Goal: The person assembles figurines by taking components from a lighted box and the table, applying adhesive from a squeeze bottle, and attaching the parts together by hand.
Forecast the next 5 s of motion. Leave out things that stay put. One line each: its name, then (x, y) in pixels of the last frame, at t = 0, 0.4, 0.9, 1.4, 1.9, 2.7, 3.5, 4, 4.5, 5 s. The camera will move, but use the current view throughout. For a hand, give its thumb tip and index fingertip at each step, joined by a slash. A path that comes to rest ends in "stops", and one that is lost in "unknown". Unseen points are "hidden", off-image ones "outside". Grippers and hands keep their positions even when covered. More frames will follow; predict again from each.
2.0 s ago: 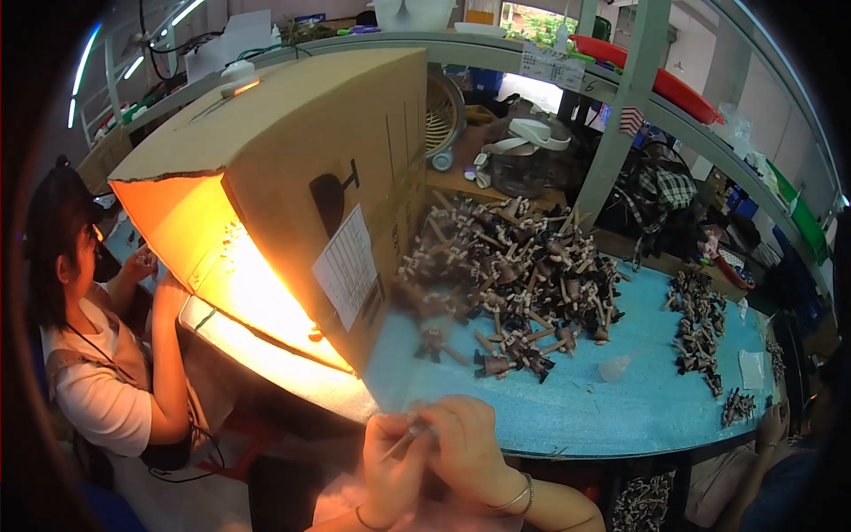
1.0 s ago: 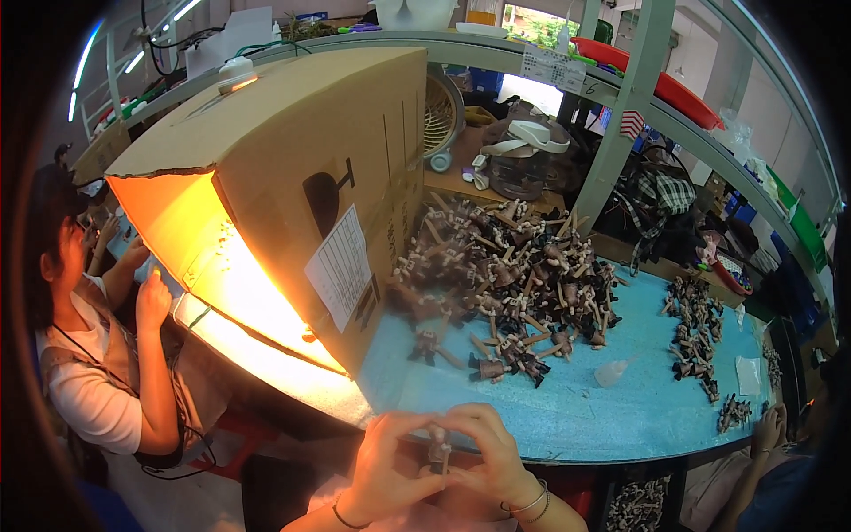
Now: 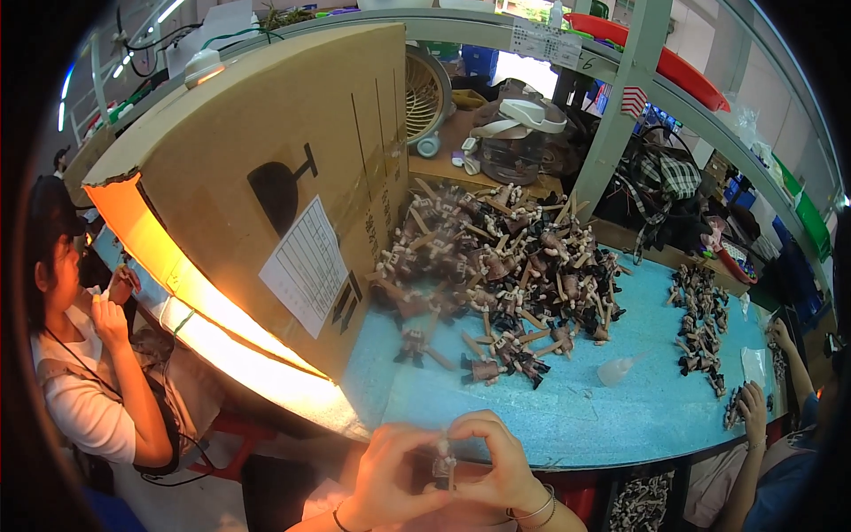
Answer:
translucent glue squeeze bottle: (613, 371) (613, 371) (613, 371) (613, 371) (613, 371) (627, 369) (572, 476) (546, 494) (555, 498) (561, 500)
brown figurine with sword: (443, 465) (441, 450) (456, 455) (503, 441) (641, 395) (675, 366) stops
brown figurine with sword: (481, 370) (481, 370) (481, 370) (481, 370) (481, 370) (482, 417) (435, 434) (430, 438) stops
left hand: (458, 494)/(436, 434) (458, 483)/(438, 419) (456, 500)/(435, 415) (489, 477)/(468, 408) (484, 429)/(490, 400) (487, 430)/(481, 407) (431, 439)/(404, 436) (420, 443)/(401, 442) (425, 444)/(404, 442) (425, 445)/(396, 440)
right hand: (436, 483)/(456, 433) (439, 476)/(459, 419) (450, 474)/(466, 418) (494, 466)/(497, 411) (633, 402)/(651, 375) (612, 371)/(621, 358) (567, 509)/(595, 456) (540, 530)/(574, 481) outside/(579, 483) outside/(585, 487)

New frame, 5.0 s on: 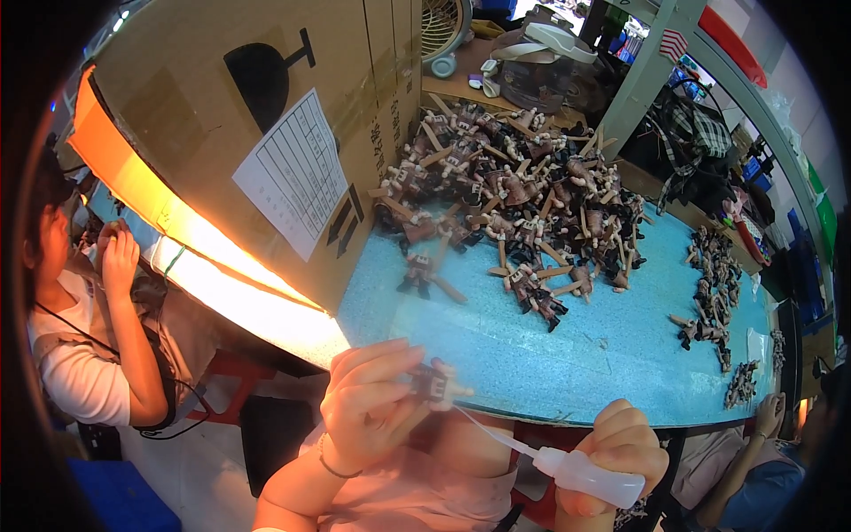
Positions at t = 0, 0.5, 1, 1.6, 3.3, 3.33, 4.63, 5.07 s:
translucent glue squeeze bottle: (589, 476) (587, 473) (602, 462) (601, 462) hidden hidden (513, 305) (513, 305)
brown figurine with sword: (433, 386) (428, 382) (431, 387) (434, 392) (186, 403) (185, 403) (395, 415) (383, 405)
right hand: (563, 522)/(607, 457) (570, 513)/(605, 451) (585, 503)/(616, 437) (593, 507)/(617, 433) (272, 197)/(286, 191) (277, 190)/(291, 184) (434, 411)/(421, 401) (415, 426)/(407, 412)

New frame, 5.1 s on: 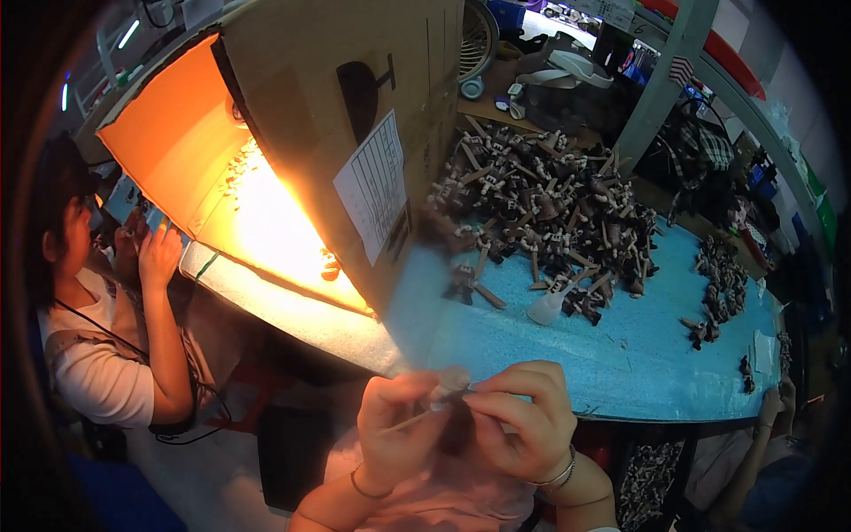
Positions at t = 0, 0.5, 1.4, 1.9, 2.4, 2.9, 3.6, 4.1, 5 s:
brown figurine with sword: (449, 392) (453, 385) (504, 403) (500, 388) (457, 411) (456, 433) (494, 411) (499, 394) (688, 328)
left hand: (448, 410)/(419, 393) (449, 401)/(428, 388) (508, 446)/(489, 366) (507, 429)/(484, 348) (434, 449)/(431, 374) (444, 450)/(443, 413) (484, 449)/(470, 375) (501, 423)/(477, 348) (457, 314)/(451, 285)
right hand: (475, 412)/(475, 395) (481, 392)/(479, 373) (496, 444)/(505, 368) (486, 424)/(501, 361) outside/(667, 498) (736, 530)/outside (557, 522)/(570, 477) (530, 407)/(528, 394) (543, 326)/(561, 294)

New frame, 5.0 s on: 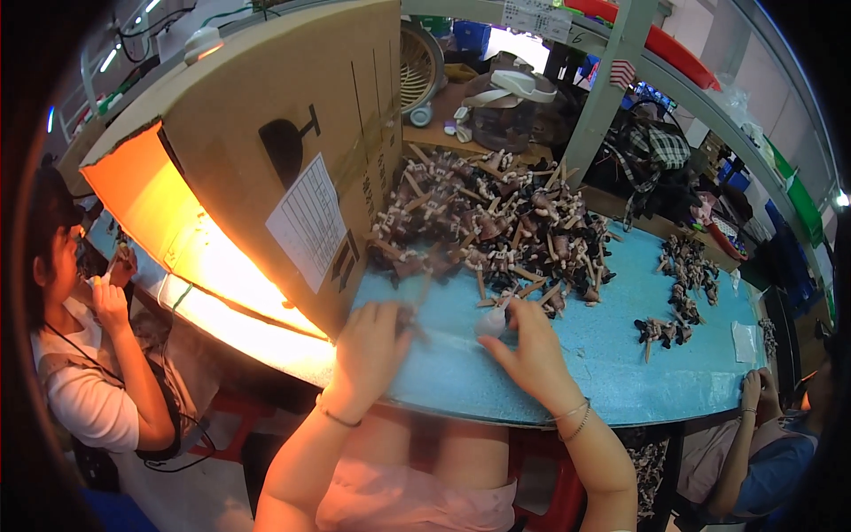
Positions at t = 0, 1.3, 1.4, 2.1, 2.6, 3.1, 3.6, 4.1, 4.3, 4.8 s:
translucent glue squeeze bottle: (495, 322) (556, 442) (551, 444) (553, 439) (572, 449) (565, 451) (573, 440) (573, 442) (560, 438) (521, 337)
brown figurine with sword: (404, 319) (417, 383) (418, 386) (424, 381) (421, 385) (417, 386) (417, 391) (419, 392) (420, 391) (372, 385)
left hand: (407, 334)/(398, 307) (427, 396)/(398, 390) (426, 397)/(398, 392) (430, 394)/(401, 389) (426, 400)/(397, 386) (427, 406)/(402, 388) (419, 413)/(400, 392) (427, 413)/(402, 393) (426, 409)/(401, 392) (386, 402)/(371, 382)
right hand: (491, 341)/(507, 309) (554, 494)/(579, 429) (544, 497)/(573, 430) (540, 486)/(566, 427) (563, 491)/(589, 432) (561, 492)/(588, 433) (572, 486)/(591, 424) (574, 491)/(596, 425) (549, 494)/(579, 426) (519, 345)/(528, 331)

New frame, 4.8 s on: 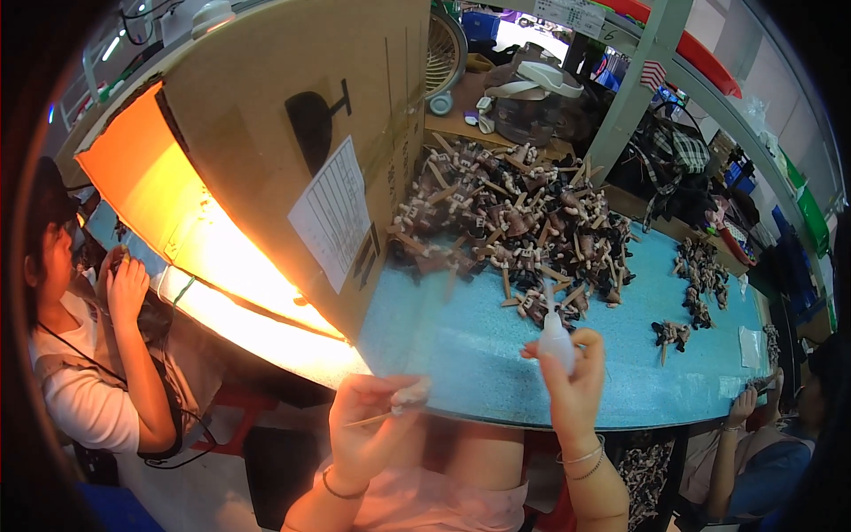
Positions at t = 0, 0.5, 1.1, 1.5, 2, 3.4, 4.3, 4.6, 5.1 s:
translucent glue squeeze bottle: (556, 342) (496, 299) stops
brown figurine with sword: (407, 396) (306, 412) (211, 444) (221, 438) (380, 429) (475, 414) (513, 400) (521, 429) (512, 423)
left hand: (413, 409)/(398, 389) (323, 417)/(308, 400) (211, 452)/(202, 415) (223, 443)/(213, 406) (381, 436)/(366, 409) (449, 423)/(432, 410) (497, 459)/(479, 393) (512, 472)/(501, 397) (502, 464)/(480, 378)
right hand: (552, 349)/(559, 334) (492, 326)/(521, 296) (299, 280)/(302, 279) (266, 271)/(270, 273) (440, 408)/(429, 390) (479, 423)/(484, 407) (480, 429)/(510, 375) (498, 472)/(510, 398) (487, 462)/(499, 382)

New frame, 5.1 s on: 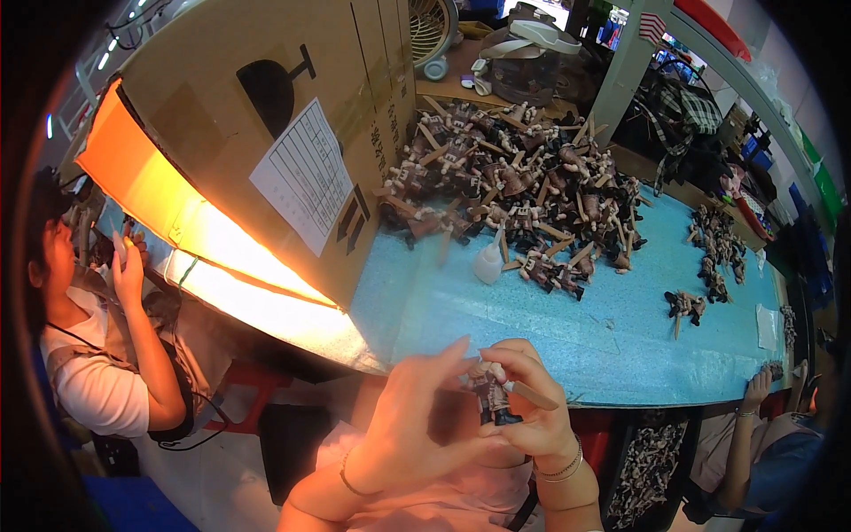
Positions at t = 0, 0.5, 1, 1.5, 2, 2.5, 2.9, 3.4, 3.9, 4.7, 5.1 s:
translucent glue squeeze bottle: (488, 261) (488, 261) (488, 261) (488, 261) (488, 261) (488, 261) (488, 261) (488, 261) (488, 261) (497, 244) (592, 322)
brown figurine with sword: (491, 392) (504, 383) (491, 401) (462, 404) (464, 410) (471, 425) (472, 424) (642, 322) (680, 300) stops
brown figurine with sword: (561, 278) (561, 278) (561, 278) (561, 278) (561, 278) (561, 278) (561, 278) (561, 278) (517, 310) (395, 348) (397, 349)
left hand: (493, 439)/(464, 343) (492, 427)/(438, 341) (475, 443)/(440, 365) (466, 409)/(449, 372) (465, 417)/(459, 390) (474, 429)/(478, 400) (471, 431)/(478, 400) (555, 339)/(561, 293) (522, 340)/(520, 318) (387, 349)/(397, 329) (397, 368)/(377, 347)
right hand: (476, 436)/(489, 348) (518, 413)/(489, 343) (495, 442)/(491, 359) (472, 442)/(471, 424) (467, 445)/(459, 428) (475, 447)/(488, 400) (476, 447)/(488, 398) (627, 338)/(643, 304) (573, 308)/(587, 277) (486, 263)/(497, 249) (611, 327)/(584, 302)

